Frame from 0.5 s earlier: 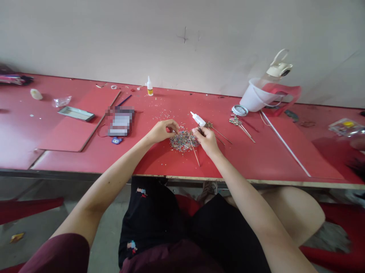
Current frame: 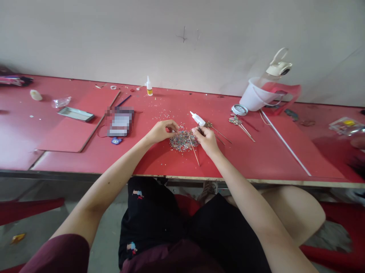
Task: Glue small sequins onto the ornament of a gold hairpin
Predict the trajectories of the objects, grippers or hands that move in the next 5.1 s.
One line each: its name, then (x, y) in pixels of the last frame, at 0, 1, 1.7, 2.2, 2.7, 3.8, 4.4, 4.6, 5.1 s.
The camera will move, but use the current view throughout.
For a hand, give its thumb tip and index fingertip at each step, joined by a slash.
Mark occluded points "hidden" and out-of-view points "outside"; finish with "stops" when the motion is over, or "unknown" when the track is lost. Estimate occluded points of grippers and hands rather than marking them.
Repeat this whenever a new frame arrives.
gold hairpin with ornament: (193, 148) (193, 148) (194, 149) (192, 148) (192, 148) (180, 145) (178, 145) stops
right hand: (193, 130)/(196, 136) (193, 130)/(196, 135) (192, 130)/(195, 135) (192, 129)/(194, 135) (191, 130)/(194, 137) (191, 135)/(189, 136) (186, 143)/(184, 142) stops

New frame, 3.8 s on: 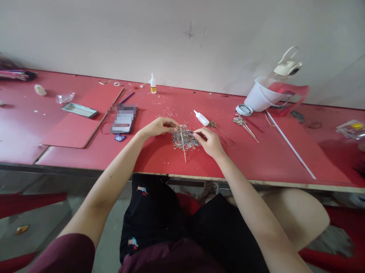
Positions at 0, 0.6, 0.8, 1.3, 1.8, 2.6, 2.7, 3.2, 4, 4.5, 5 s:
right hand: (195, 134)/(193, 135) (189, 142)/(188, 141) (189, 142)/(187, 142) (189, 142)/(188, 142) (189, 141)/(188, 141) (190, 141)/(190, 142) (191, 141)/(190, 142) (192, 140)/(192, 141) (193, 143)/(192, 144) (194, 142)/(194, 142) (197, 141)/(196, 142)

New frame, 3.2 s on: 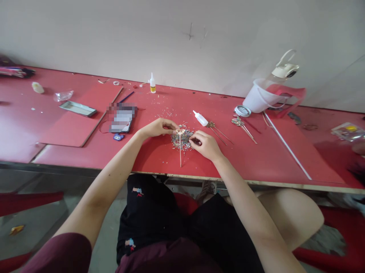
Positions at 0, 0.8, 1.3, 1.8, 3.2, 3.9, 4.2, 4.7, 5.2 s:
right hand: (191, 140)/(191, 141) (191, 143)/(190, 144) (193, 142)/(192, 142) (196, 141)/(195, 142) (196, 143)/(196, 145) (197, 144)/(197, 146) (195, 146)/(195, 148) (196, 144)/(195, 146) (196, 146)/(198, 148)

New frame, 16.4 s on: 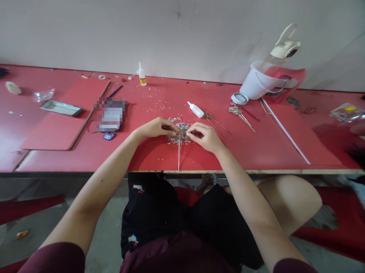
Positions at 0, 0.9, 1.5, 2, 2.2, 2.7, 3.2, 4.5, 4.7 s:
right hand: (189, 134)/(188, 136) (188, 134)/(187, 135) (185, 131)/(185, 131) (186, 130)/(190, 133) (187, 129)/(190, 133) (187, 128)/(192, 133) (188, 127)/(195, 132) (187, 128)/(191, 132) (187, 128)/(191, 132)

